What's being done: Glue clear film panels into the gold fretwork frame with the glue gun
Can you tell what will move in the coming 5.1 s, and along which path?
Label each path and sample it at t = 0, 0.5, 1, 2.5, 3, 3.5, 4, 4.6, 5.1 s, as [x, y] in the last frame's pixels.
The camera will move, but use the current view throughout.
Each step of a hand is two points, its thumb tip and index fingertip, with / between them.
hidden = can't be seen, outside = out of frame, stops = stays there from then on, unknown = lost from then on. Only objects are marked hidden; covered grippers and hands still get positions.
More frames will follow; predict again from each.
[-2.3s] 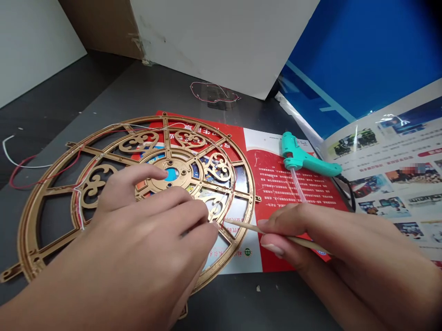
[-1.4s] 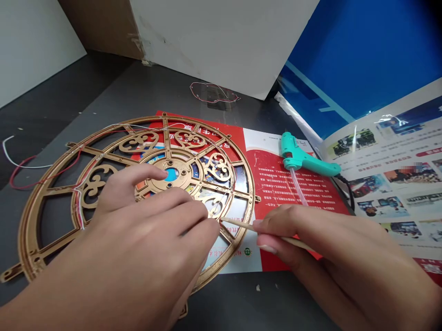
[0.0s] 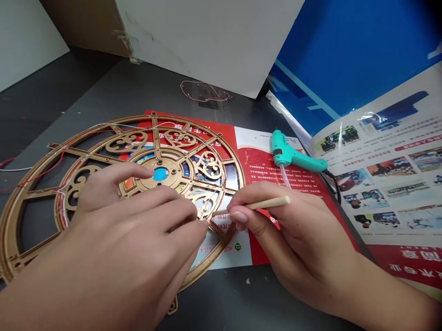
thin wooden stick: [251, 207] [253, 211] [251, 214] [245, 209] [246, 209] [249, 199] [253, 197] [250, 219] [252, 213]
left hand: [193, 237]/[195, 238] [197, 259]/[194, 250] [198, 257]/[195, 248] [191, 249]/[194, 240] [188, 237]/[200, 231] [192, 272]/[192, 257] [186, 252]/[187, 248] [193, 235]/[194, 239] [195, 241]/[193, 243]
right hand: [224, 209]/[234, 236] [224, 216]/[233, 244] [221, 222]/[238, 248] [214, 214]/[233, 241] [217, 210]/[232, 241] [227, 201]/[243, 232] [232, 197]/[237, 224] [222, 223]/[238, 253] [219, 213]/[236, 243]

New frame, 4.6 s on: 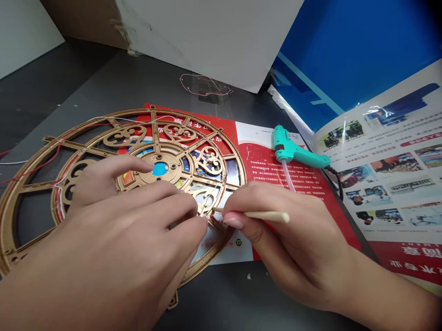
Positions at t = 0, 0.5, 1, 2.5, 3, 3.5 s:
thin wooden stick: [251, 214] [254, 208] [253, 217] [264, 195] [252, 211] [252, 207]
left hand: [193, 231]/[194, 235] [195, 236]/[193, 239] [191, 232]/[188, 242] [186, 200]/[165, 214] [185, 225]/[207, 199] [205, 235]/[205, 198]
right hand: [223, 218]/[239, 248] [220, 208]/[237, 239] [227, 210]/[231, 246] [237, 197]/[246, 219] [226, 218]/[238, 243] [224, 213]/[237, 240]

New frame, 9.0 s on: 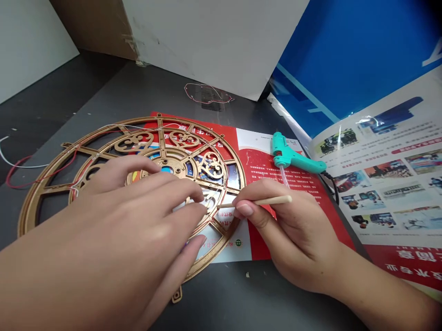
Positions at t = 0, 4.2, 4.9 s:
thin wooden stick: [254, 202] [253, 199] [249, 211]
right hand: [230, 203]/[242, 229] [228, 200]/[239, 224] [220, 214]/[236, 240]

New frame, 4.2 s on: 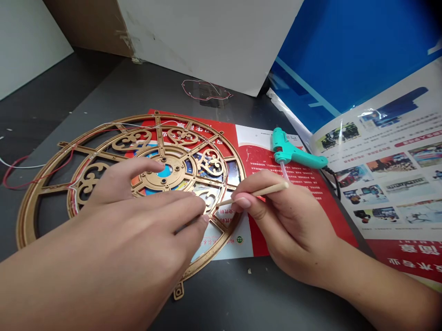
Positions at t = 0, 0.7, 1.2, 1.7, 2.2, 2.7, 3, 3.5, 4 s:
thin wooden stick: [253, 195] [249, 208] [250, 206] [254, 200] [258, 193] [251, 210] [253, 211] [257, 195] [259, 197]
right hand: [228, 197]/[239, 221] [220, 211]/[237, 237] [225, 207]/[244, 235] [226, 201]/[246, 229] [233, 198]/[240, 215] [228, 219]/[232, 236] [231, 217]/[236, 237] [235, 199]/[242, 217] [237, 197]/[242, 216]

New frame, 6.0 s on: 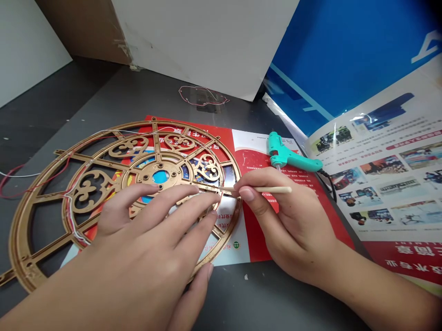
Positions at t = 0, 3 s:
thin wooden stick: [256, 189] [252, 201]
right hand: [238, 188]/[235, 205] [237, 196]/[236, 216]

